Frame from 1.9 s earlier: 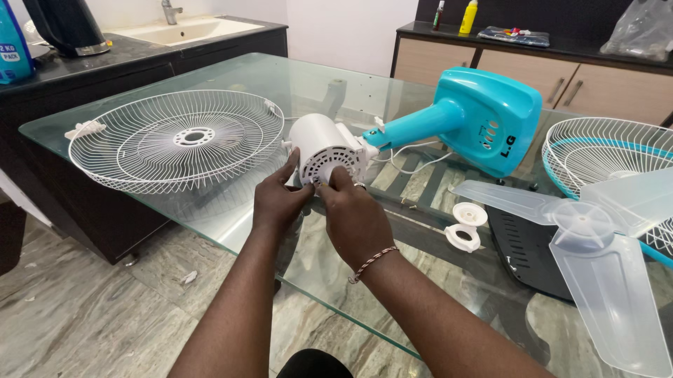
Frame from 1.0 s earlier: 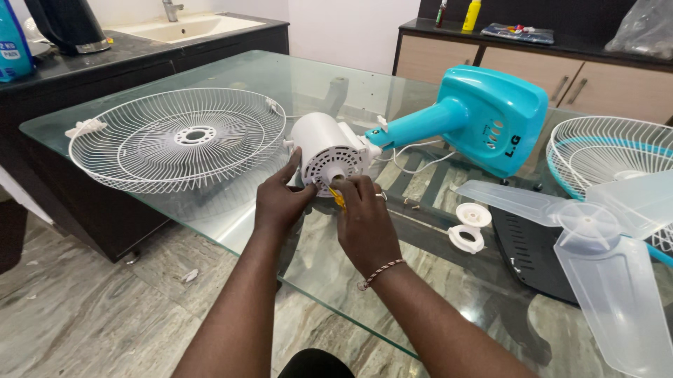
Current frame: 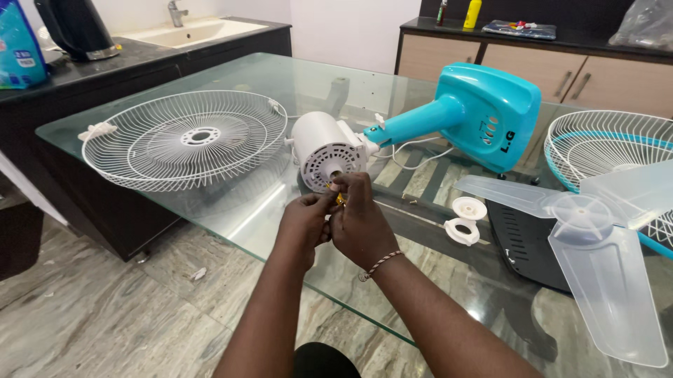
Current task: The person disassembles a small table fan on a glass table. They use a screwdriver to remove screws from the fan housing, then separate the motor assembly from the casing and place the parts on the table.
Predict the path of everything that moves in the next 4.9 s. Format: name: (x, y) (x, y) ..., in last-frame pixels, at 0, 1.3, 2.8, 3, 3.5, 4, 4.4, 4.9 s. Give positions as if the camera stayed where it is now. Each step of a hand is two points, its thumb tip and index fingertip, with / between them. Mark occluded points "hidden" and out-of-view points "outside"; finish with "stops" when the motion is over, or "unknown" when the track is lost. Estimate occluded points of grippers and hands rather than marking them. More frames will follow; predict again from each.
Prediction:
yellow screwdriver: (339, 198) (331, 202) (336, 205) (334, 206) (333, 214) (331, 217) (334, 217) (297, 189)
left hand: (334, 186)/(335, 205) (332, 194)/(331, 211) (329, 199)/(333, 206) (326, 198)/(332, 208) (327, 197)/(330, 212) (327, 200)/(334, 212) (333, 202)/(336, 212) (316, 186)/(300, 195)
right hand: (340, 211)/(338, 180) (332, 212)/(340, 228) (332, 218)/(342, 206) (337, 215)/(341, 202) (338, 204)/(346, 203) (337, 148)/(320, 123) (342, 151)/(320, 136) (337, 153)/(320, 137)

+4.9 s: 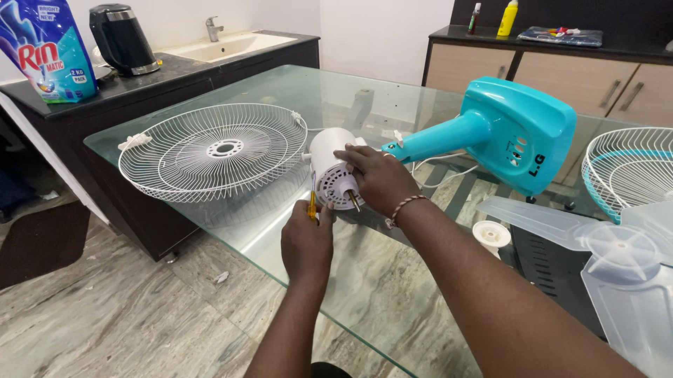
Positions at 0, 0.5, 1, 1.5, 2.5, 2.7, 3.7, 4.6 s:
turquoise table fan body with white motor: (435, 140) (433, 140) (431, 138) (422, 130) (425, 127) (426, 128) stops
yellow screwdriver: (312, 206) (310, 200) (314, 196) (306, 199) (318, 178) (319, 178) (325, 181) (330, 189)
left hand: (331, 204)/(315, 212) (327, 200)/(319, 212) (330, 194)/(322, 206) (331, 195)/(315, 178) (342, 193)/(309, 152) (345, 194)/(312, 152) (352, 194)/(316, 154) (356, 196)/(320, 157)
right hand: (354, 171)/(338, 154) (368, 199)/(365, 148) (352, 213)/(377, 148) (355, 198)/(375, 145) (360, 192)/(376, 144) (369, 193)/(385, 154) (341, 225)/(355, 217) (344, 226)/(347, 225)

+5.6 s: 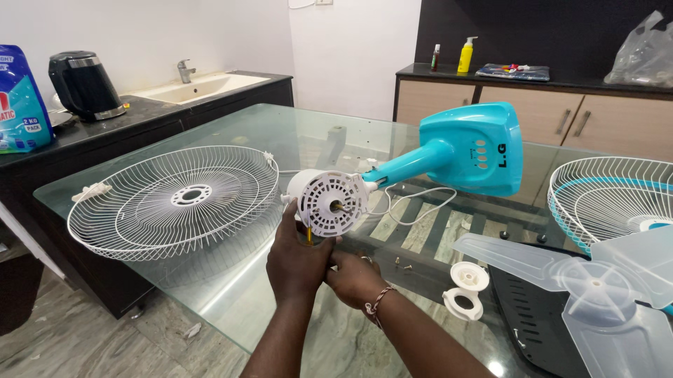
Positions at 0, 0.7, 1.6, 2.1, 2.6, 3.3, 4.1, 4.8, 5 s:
yellow screwdriver: (309, 235) (314, 243) (330, 270) (331, 274) (330, 276) (332, 287) (328, 275) (344, 258) (357, 243)
left hand: (340, 242)/(294, 203) (340, 243)/(296, 203) (335, 243)/(300, 208) (335, 241)/(302, 210) (335, 242)/(302, 209) (329, 234)/(292, 218) (281, 213)/(325, 226) (288, 208)/(329, 216) (292, 207)/(328, 220)
right hand: (320, 272)/(321, 265) (327, 276)/(329, 277) (332, 285)/(341, 275) (339, 259)/(347, 254) (347, 227)/(350, 214) (348, 233)/(359, 204) (347, 236)/(352, 219) (358, 269)/(359, 265) (358, 248)/(362, 244)

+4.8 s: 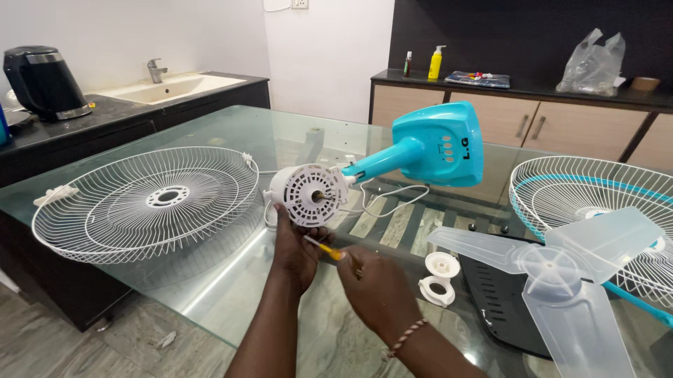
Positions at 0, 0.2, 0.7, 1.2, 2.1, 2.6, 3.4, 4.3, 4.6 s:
yellow screwdriver: (329, 251) (343, 235) (325, 221) (327, 222) (320, 211) (328, 214) (329, 187) (303, 171) (300, 171)
right hand: (344, 261)/(344, 258) (344, 240)/(347, 237) (323, 225)/(328, 224) (324, 224)/(327, 225) (322, 223)/(316, 207) (323, 220)/(324, 208) (317, 220)/(307, 199) (301, 208)/(312, 200) (303, 208)/(312, 200)

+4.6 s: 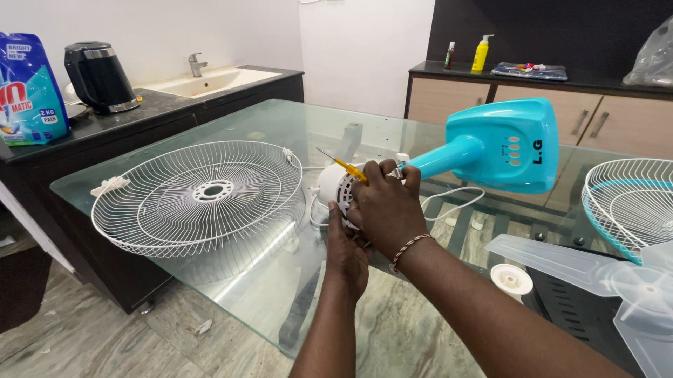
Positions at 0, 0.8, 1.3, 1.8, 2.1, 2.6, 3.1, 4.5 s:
yellow screwdriver: (351, 169) (349, 172) (346, 174) (342, 174) (349, 173) (415, 208) (425, 222) (390, 253)
left hand: (329, 206)/(360, 203) (330, 207)/(356, 218) (330, 206)/(359, 204) (330, 206)/(358, 202) (330, 207)/(359, 205) (348, 201)/(357, 206) (353, 203)/(357, 206) (306, 207)/(330, 198)
right hand: (353, 208)/(363, 200) (355, 202)/(364, 197) (355, 209)/(367, 198) (362, 199)/(368, 193) (360, 204)/(371, 195) (388, 239)/(395, 224) (409, 257)/(417, 253) (391, 265)/(387, 238)

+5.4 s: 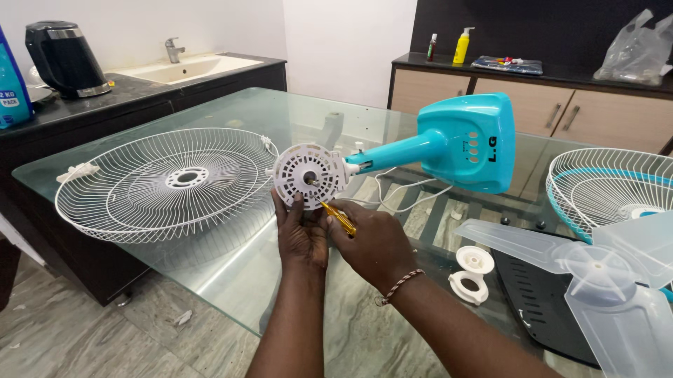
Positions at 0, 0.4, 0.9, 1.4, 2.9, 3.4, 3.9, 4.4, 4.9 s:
yellow screwdriver: (340, 217) (339, 216) (334, 214) (323, 208) (335, 208) (329, 207) (324, 205) (319, 204) hidden
left hand: (299, 196)/(274, 187) (303, 196)/(275, 187) (303, 196)/(277, 186) (299, 194)/(277, 187) (274, 194)/(294, 185) (275, 192)/(294, 181) stops
right hand: (331, 220)/(332, 204) (332, 221)/(332, 206) (325, 215)/(330, 206) (322, 213)/(325, 211) (328, 217)/(327, 202) (333, 205)/(323, 216) (323, 216)/(325, 214) (321, 209)/(318, 212) (323, 212)/(324, 209)

